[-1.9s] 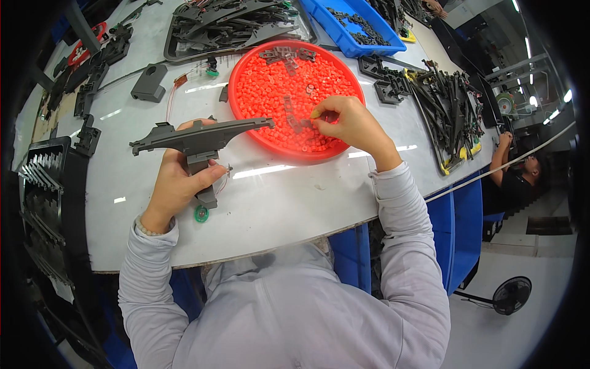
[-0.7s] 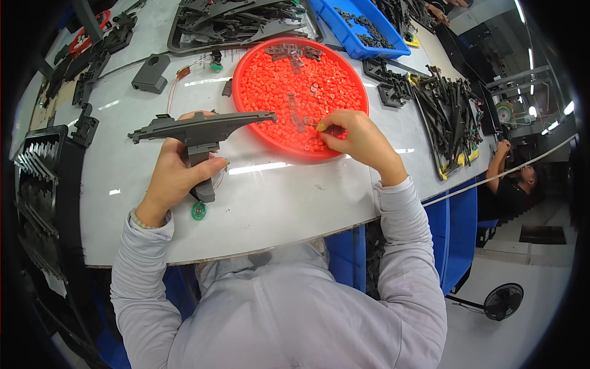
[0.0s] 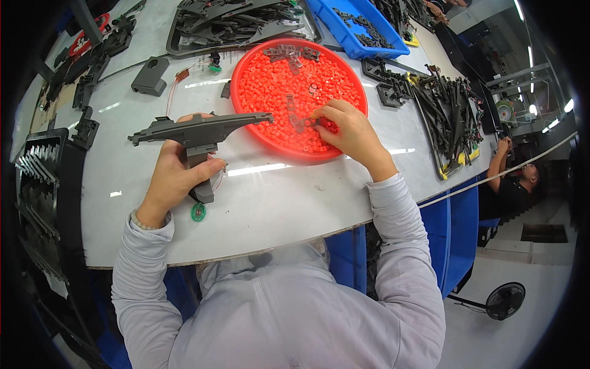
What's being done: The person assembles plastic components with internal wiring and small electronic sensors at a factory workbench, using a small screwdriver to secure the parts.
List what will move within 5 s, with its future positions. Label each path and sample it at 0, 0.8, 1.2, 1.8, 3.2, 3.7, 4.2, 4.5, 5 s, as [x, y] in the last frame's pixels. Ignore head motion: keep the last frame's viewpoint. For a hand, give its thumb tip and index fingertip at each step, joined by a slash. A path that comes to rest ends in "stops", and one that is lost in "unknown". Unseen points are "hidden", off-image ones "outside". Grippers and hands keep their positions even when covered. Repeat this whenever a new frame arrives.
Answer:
gray plastic housing: [198, 142] [199, 144] [189, 140] [198, 150] [218, 172] [220, 174] [212, 173] [192, 157] [188, 153]
small red cap: hidden [285, 117] [266, 110] [255, 135] [235, 164] [233, 163] [230, 166] [222, 166] [237, 166]
small brown circuit board with wires: [225, 168] [223, 173] [217, 175] [237, 183] hidden hidden hidden [235, 192] [237, 197]
left hand: [220, 165]/[210, 120] [222, 165]/[212, 121] [207, 163]/[216, 119] [215, 173]/[231, 120] [245, 215]/[233, 121] [249, 215]/[229, 120] [238, 218]/[223, 120] [191, 191]/[209, 109] [178, 191]/[210, 97]
right hand: [324, 128]/[318, 118] [304, 128]/[293, 113] [287, 126]/[274, 111] [274, 142]/[265, 131] [265, 177]/[249, 169] [257, 177]/[251, 169] [250, 179]/[245, 170] [238, 179]/[235, 169] [242, 179]/[221, 199]

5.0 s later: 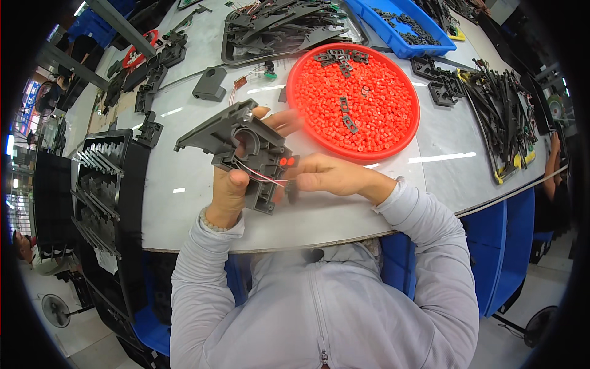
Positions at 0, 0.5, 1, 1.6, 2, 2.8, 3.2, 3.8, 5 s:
gray plastic housing: [246, 149] [234, 143] [239, 147] [246, 152] [248, 158] [251, 166] [252, 168] [258, 173] [259, 174]
small red cap: [290, 161] [278, 150] [276, 148] hidden hidden hidden hidden hidden hidden
small brown circuit board with wires: [291, 191] [297, 185] [306, 158] [297, 154] [291, 159] stops
left hand: [235, 179]/[266, 102] [245, 153]/[256, 105] [257, 150]/[251, 107] [258, 155]/[260, 112] [262, 158]/[263, 112] [265, 178]/[263, 116] [261, 187]/[262, 120] [287, 200]/[261, 128] [280, 206]/[260, 132]
right hand: [295, 174]/[278, 193] [300, 177]/[298, 193] [302, 172]/[302, 157] [301, 169]/[308, 143] [295, 172]/[304, 154] stops

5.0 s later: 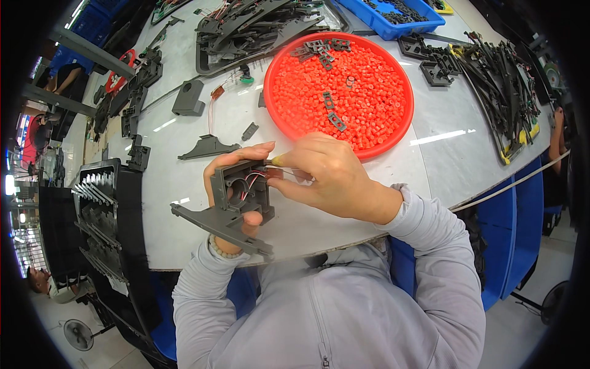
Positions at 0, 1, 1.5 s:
left hand: [262, 230]/[233, 152] [255, 208]/[241, 140] unknown

